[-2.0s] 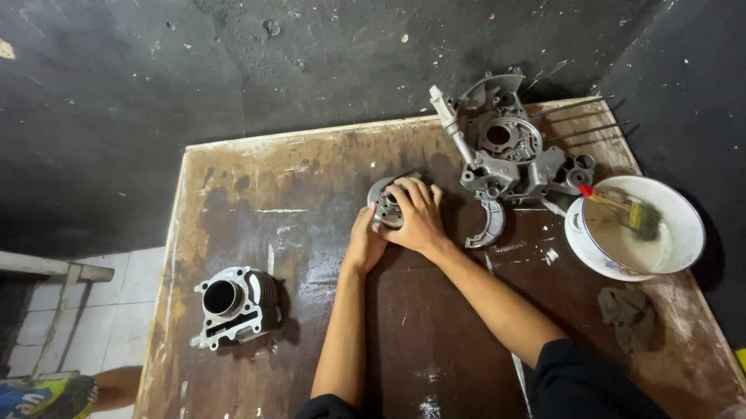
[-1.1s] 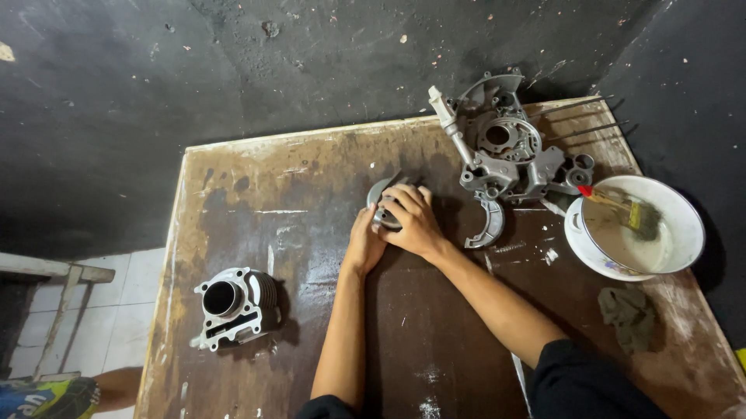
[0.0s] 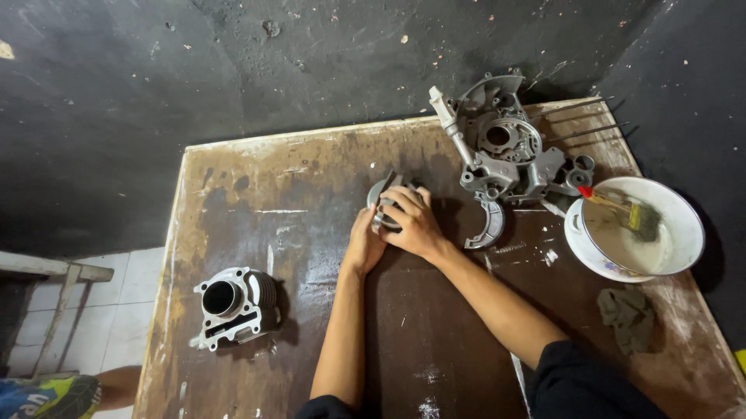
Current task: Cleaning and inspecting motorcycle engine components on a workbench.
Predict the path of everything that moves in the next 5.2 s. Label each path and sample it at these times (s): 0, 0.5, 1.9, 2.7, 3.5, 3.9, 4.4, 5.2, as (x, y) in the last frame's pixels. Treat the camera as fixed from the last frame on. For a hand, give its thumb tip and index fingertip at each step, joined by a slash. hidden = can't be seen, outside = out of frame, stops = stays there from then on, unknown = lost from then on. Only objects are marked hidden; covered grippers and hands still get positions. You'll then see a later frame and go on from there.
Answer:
right hand: (379, 229)/(381, 209) (380, 228)/(387, 191) (379, 231)/(381, 210) (377, 229)/(381, 205) (376, 227)/(386, 196) (378, 229)/(385, 200) (381, 230)/(389, 194) (379, 229)/(385, 203)

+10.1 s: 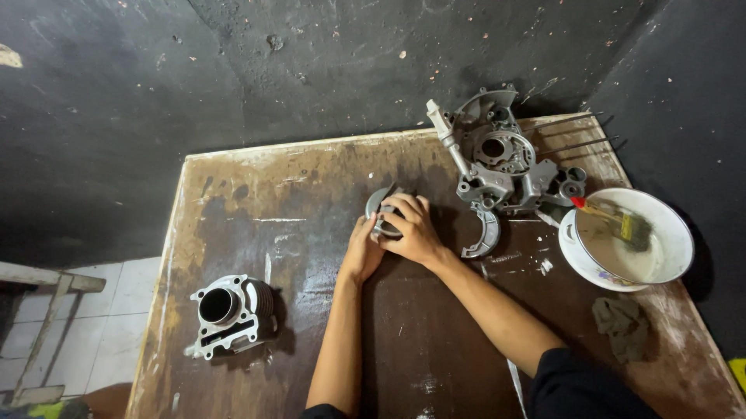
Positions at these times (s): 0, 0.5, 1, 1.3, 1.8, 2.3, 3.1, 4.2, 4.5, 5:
right hand: (377, 238)/(380, 216) (378, 236)/(382, 216) (377, 236)/(382, 205) (377, 236)/(385, 215) (377, 236)/(384, 202) (378, 236)/(382, 210) (377, 236)/(386, 202) (378, 237)/(383, 209) (379, 236)/(383, 206) (379, 237)/(384, 200)

